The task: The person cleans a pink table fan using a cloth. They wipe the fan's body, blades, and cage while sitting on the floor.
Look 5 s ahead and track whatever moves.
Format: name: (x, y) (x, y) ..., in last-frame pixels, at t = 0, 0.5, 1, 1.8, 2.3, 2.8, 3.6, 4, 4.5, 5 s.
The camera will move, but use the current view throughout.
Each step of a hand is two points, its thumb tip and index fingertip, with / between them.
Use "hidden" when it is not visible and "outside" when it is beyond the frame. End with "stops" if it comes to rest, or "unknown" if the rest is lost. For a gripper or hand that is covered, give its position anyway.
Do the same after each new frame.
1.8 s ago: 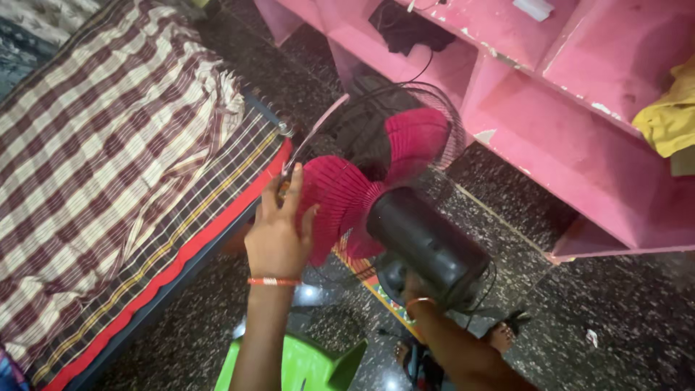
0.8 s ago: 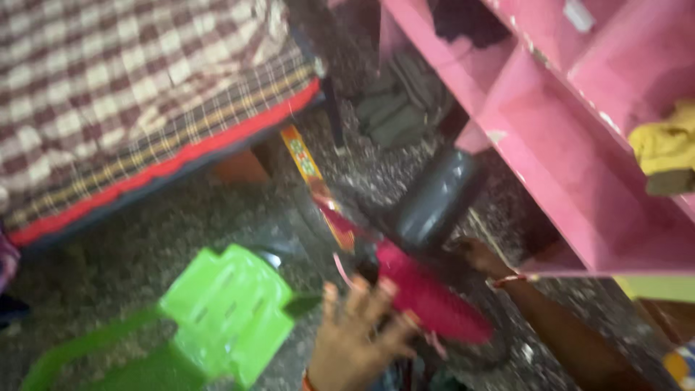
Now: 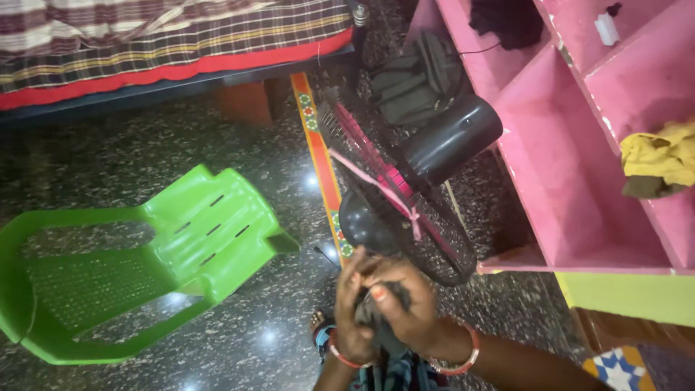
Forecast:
pink and black fan: (402, 182) (375, 178) (370, 187) (383, 192) (381, 196) (387, 197) (393, 194) (388, 198) (393, 204) (392, 197)
dark grey cloth: (382, 317) (304, 233) (315, 235) (332, 237) (325, 225) (321, 191) (358, 186) (366, 252) (409, 293) (400, 282)
left hand: (365, 332)/(358, 275) (296, 234)/(283, 221) (357, 209)/(348, 195) (350, 194)/(351, 189) (345, 193)/(348, 190) (328, 114)/(328, 109) (377, 204)/(368, 192) (387, 251)/(396, 248) (445, 295)/(430, 269) (432, 292)/(429, 274)
right hand: (378, 289)/(375, 281) (362, 188)/(352, 155) (379, 198)/(375, 165) (400, 207)/(393, 171) (392, 219)/(387, 180) (396, 227)/(388, 187) (401, 217)/(397, 178) (405, 217)/(402, 176) (409, 218)/(406, 179) (417, 211)/(412, 173)

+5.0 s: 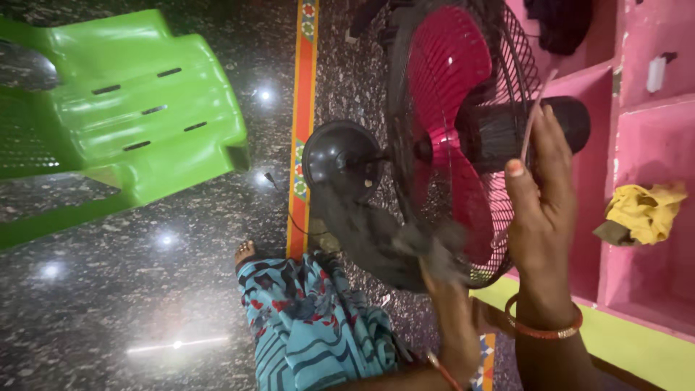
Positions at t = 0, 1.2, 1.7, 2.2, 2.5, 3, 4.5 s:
pink and black fan: (454, 139) (495, 146) (494, 145) (493, 153) (490, 151) (494, 142) (508, 139)
dark grey cloth: (391, 241) (400, 78) (364, 92) (391, 52) (358, 125) (382, 68) (413, 95)
left hand: (432, 265)/(422, 244) (442, 64)/(437, 47) (401, 69)/(399, 65) (442, 34)/(436, 25) (388, 109)/(378, 107) (423, 38)/(420, 27) (457, 99)/(459, 77)
right hand: (512, 165)/(536, 113) (582, 215)/(615, 165) (589, 224)/(616, 182) (599, 227)/(618, 191) (596, 226)/(617, 196) (592, 221)/(614, 189) (578, 203)/(608, 169)

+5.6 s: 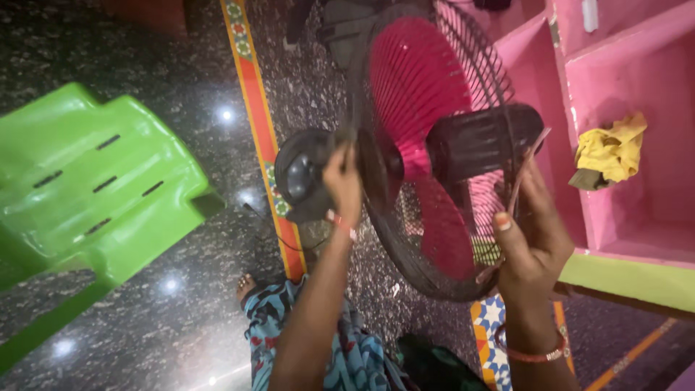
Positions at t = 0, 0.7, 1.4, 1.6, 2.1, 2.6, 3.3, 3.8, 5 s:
pink and black fan: (429, 154) (426, 154) (418, 142) (417, 129) (414, 131) (407, 133) (417, 136) (409, 124) (409, 134)
dark grey cloth: (331, 174) (329, 162) (314, 184) (355, 170) (326, 149) (342, 72) (363, 9) (346, 141) (323, 200)
left hand: (351, 148)/(348, 139) (353, 141)/(350, 131) (368, 188)/(363, 174) (412, 202)/(410, 180) (363, 164)/(363, 150) (378, 72)/(377, 63) (382, 14)/(384, 4) (465, 196)/(469, 187) (373, 200)/(363, 178)
right hand: (499, 212)/(523, 164) (490, 209)/(513, 160) (474, 196)/(500, 145) (466, 189)/(491, 142) (461, 190)/(487, 141) (446, 182)/(476, 134) (446, 192)/(473, 148) (447, 191)/(475, 144) (446, 185)/(474, 140)

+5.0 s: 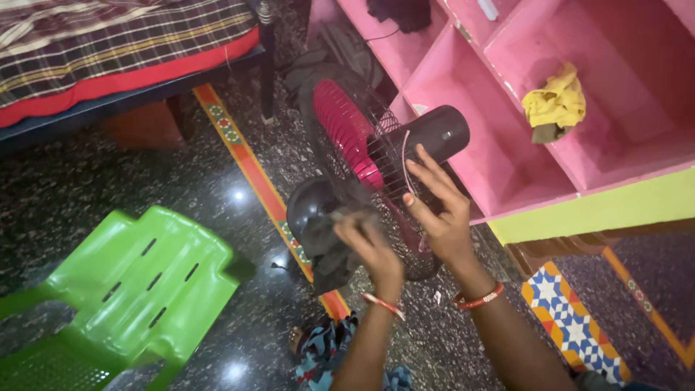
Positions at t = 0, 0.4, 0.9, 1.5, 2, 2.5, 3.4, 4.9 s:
pink and black fan: (375, 168) (375, 169) (376, 175) (382, 177) (384, 175) (385, 175) (377, 167) (387, 156)
dark grey cloth: (337, 239) (362, 262) (357, 245) (370, 245) (368, 237) (341, 193) (416, 277) (408, 210)
left hand: (371, 223)/(358, 211) (414, 279)/(391, 265) (366, 251)/(370, 233) (362, 233)/(380, 218) (389, 262)/(371, 240) (358, 213)/(343, 191) (449, 282)/(462, 271) (420, 183)/(390, 154)
right hand: (406, 195)/(410, 160) (407, 196)/(412, 160) (404, 199)/(409, 165) (412, 206)/(415, 173) (410, 209)/(414, 175) (413, 207)/(419, 173) (458, 270)/(457, 256) (415, 197)/(405, 189)

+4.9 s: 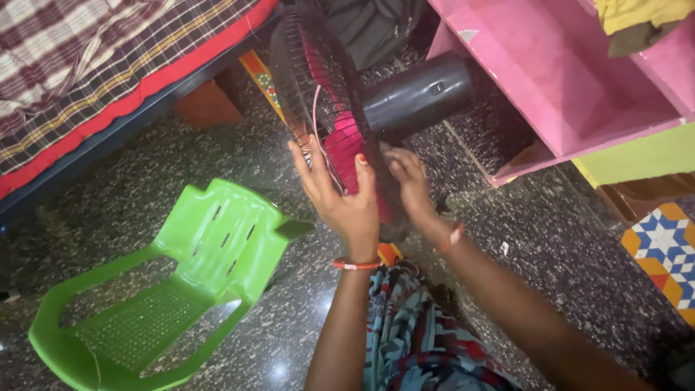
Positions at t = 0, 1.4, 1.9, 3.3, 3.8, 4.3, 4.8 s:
pink and black fan: (350, 125) (353, 125) (358, 123) (360, 122) (345, 110) (323, 87) (332, 75)
dark grey cloth: (391, 179) (396, 194) (437, 167) (410, 185) (395, 181) (391, 173) (363, 164)
left hand: (360, 160)/(311, 136) (359, 162)/(312, 140) (412, 195)/(401, 179) (343, 149)/(325, 130) (328, 123)/(278, 105) (278, 74)/(241, 51) (301, 57)/(240, 40)
right hand: (396, 164)/(388, 156) (399, 181)/(397, 178) (455, 164)/(440, 133) (412, 167)/(416, 147) (383, 170)/(387, 164) (348, 156)/(354, 148) (364, 119)/(369, 116)

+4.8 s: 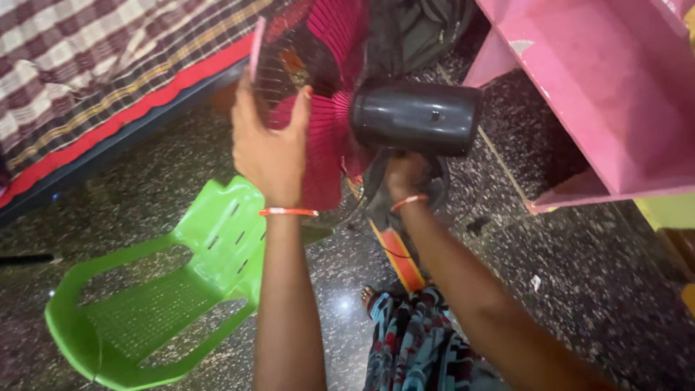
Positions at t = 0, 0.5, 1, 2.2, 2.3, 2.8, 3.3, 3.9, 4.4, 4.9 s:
pink and black fan: (345, 109) (352, 97) (348, 96) (346, 95) (346, 93) (347, 100) (346, 97) (346, 98) (351, 99) (354, 99)
dark grey cloth: (386, 190) (402, 175) (417, 186) (395, 182) (396, 181) (398, 193) (402, 191) (399, 189) (406, 192) (423, 193)
left hand: (309, 91)/(244, 70) (313, 85)/(252, 65) (314, 87)/(253, 70) (313, 86)/(251, 76) (313, 86)/(251, 76) (312, 91)/(250, 80) (312, 89)/(253, 80) (313, 92)/(254, 83) (317, 93)/(256, 83) (320, 93)/(260, 82)
right hand: (392, 142)/(399, 139) (389, 154)/(398, 146) (387, 150)/(397, 142) (353, 170)/(357, 161) (357, 164)/(364, 154) (370, 169)/(373, 158) (364, 173)/(366, 161) (371, 178)/(373, 166) (383, 173)/(390, 161) (388, 159)/(395, 150)

